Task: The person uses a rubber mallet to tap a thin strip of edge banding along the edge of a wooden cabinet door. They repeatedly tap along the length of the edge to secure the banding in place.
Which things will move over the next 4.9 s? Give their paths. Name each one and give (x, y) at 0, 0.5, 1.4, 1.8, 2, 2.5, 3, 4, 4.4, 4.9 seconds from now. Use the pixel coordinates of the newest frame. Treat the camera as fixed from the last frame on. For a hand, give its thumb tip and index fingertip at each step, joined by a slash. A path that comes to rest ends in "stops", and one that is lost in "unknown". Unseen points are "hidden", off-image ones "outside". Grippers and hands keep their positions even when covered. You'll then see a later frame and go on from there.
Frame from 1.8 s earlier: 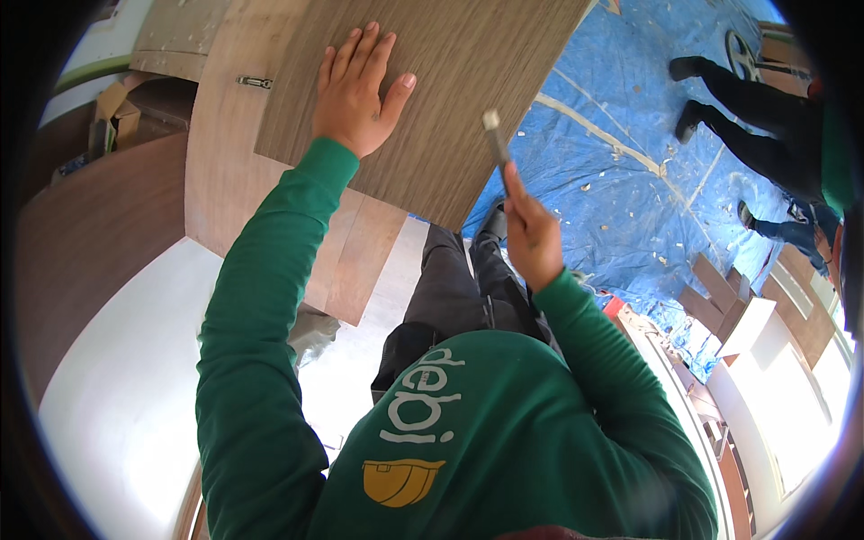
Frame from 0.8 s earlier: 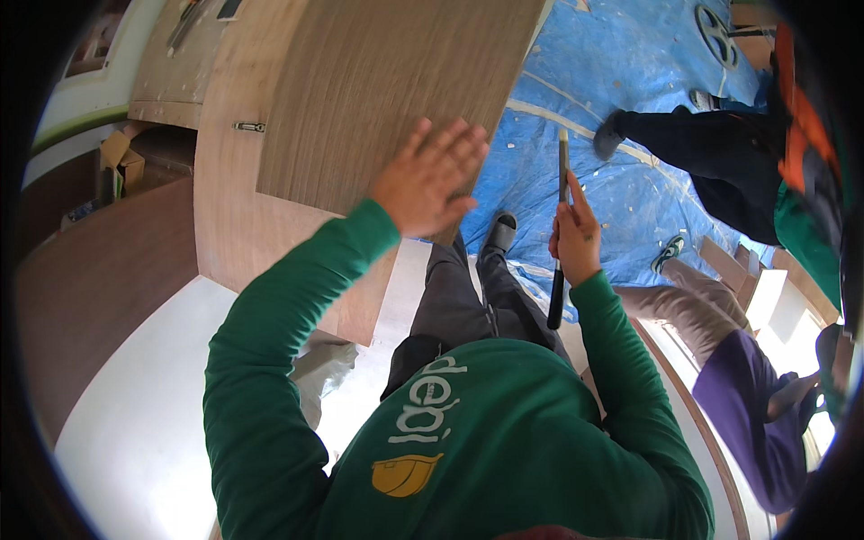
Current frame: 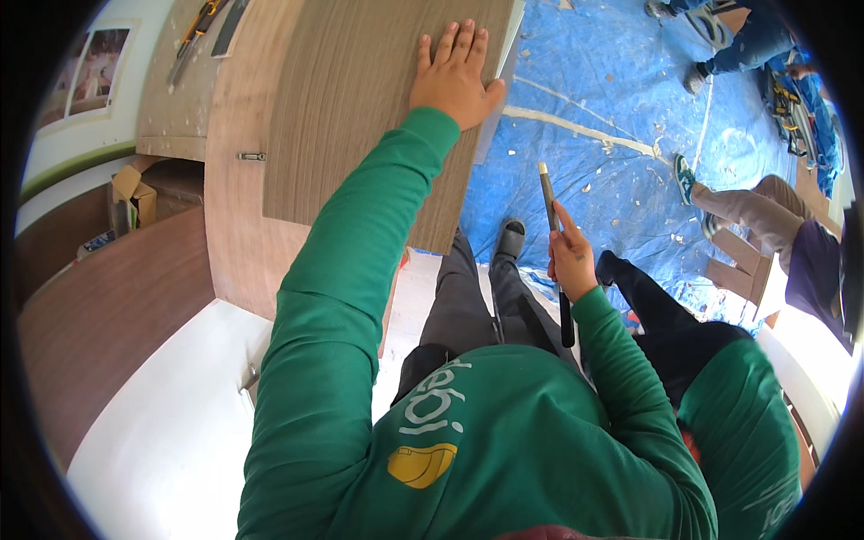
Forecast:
flat metal file with black handle: (556, 243) (577, 266) (475, 215) (483, 101) (469, 150) (495, 57) (503, 70) (467, 251) (503, 239) (495, 219)
left hand: (495, 84)/(482, 32) (462, 215)/(473, 169) (411, 82)/(387, 51) stops
right hand: (551, 236)/(554, 205) (568, 266)/(571, 242) (481, 231)/(478, 201) (481, 127)/(487, 89) (477, 173)/(469, 135) (498, 91)/(490, 63) (505, 99)/(500, 64) (472, 253)/(464, 227) (502, 248)/(501, 226) (501, 252)/(487, 218)

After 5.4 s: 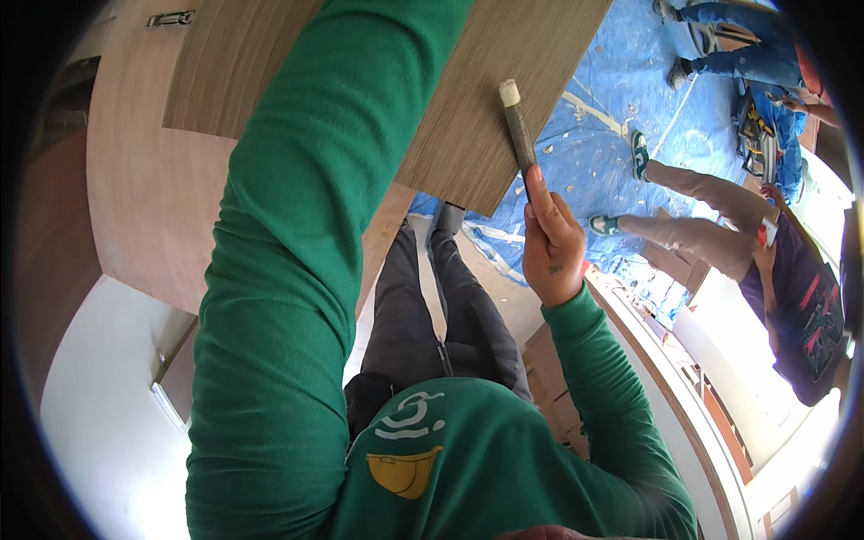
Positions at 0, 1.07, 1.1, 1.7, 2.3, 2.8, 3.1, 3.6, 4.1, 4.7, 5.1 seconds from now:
flat metal file with black handle: (535, 185) (534, 230) (536, 207) (540, 125) (521, 219) (517, 194) (517, 213) (519, 208) (532, 135) (540, 139) (541, 131)
right hand: (530, 220)/(530, 175) (528, 235)/(528, 195) (530, 223)/(530, 180) (533, 173)/(537, 124) (521, 238)/(525, 197) (519, 222)/(522, 178) (521, 231)/(526, 185) (521, 233)/(524, 188) (530, 184)/(536, 136) stops

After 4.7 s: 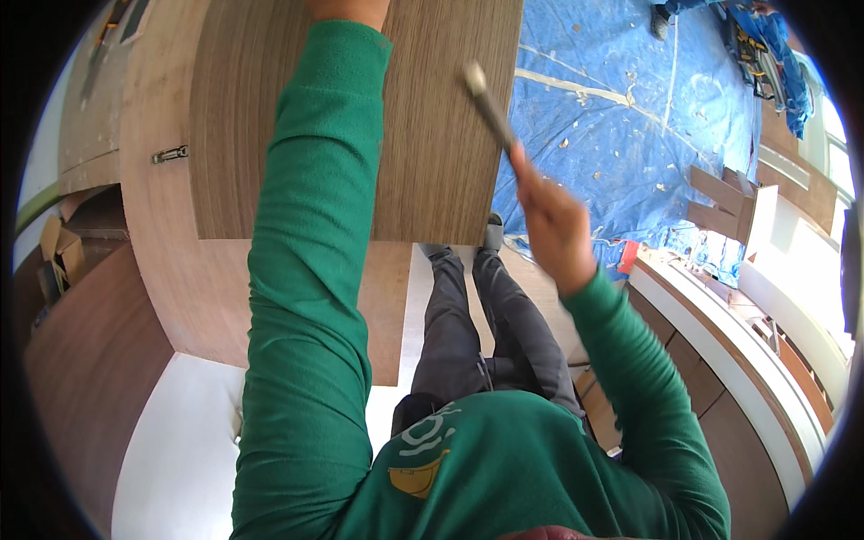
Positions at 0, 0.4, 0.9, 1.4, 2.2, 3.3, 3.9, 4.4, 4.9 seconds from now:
flat metal file with black handle: (518, 157) (517, 149) (538, 254) (533, 157) (531, 148) (548, 280) (575, 298) (591, 276) (634, 225)
left hand: outside outside outside outside outside outside (498, 338)/(538, 302) (542, 225)/(546, 160) (483, 133)/(422, 57)
right hand: (527, 197)/(514, 154) (524, 200)/(511, 158) (532, 261)/(533, 260) (499, 154)/(504, 168) (505, 155)/(506, 157) (534, 295)/(536, 303) (561, 310)/(563, 314) (585, 294)/(581, 285) (627, 240)/(623, 241)

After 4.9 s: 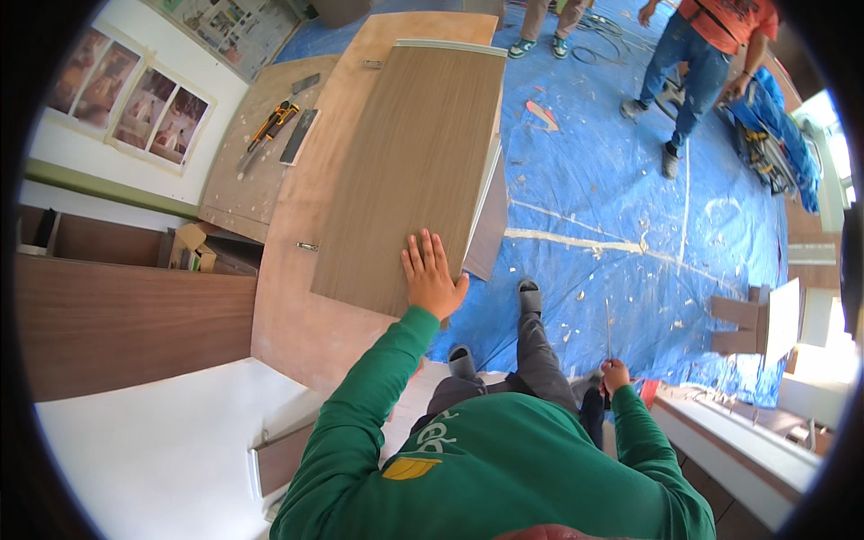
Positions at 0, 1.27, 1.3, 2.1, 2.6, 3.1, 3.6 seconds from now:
flat metal file with black handle: (609, 351) (502, 209) (488, 214) (448, 446) (433, 454) (412, 435) (399, 423)
left hand: (465, 277)/(431, 234) (471, 389)/(447, 374) (470, 408)/(446, 397) (474, 452)/(453, 446) (459, 487)/(440, 499) (442, 457)/(395, 462) (435, 472)/(429, 468)
right hand: (603, 364)/(600, 365) (534, 232)/(522, 240) (522, 236)/(511, 246) (479, 434)/(474, 431) (456, 438)/(452, 434) (444, 422)/(432, 418) (433, 410)/(420, 410)

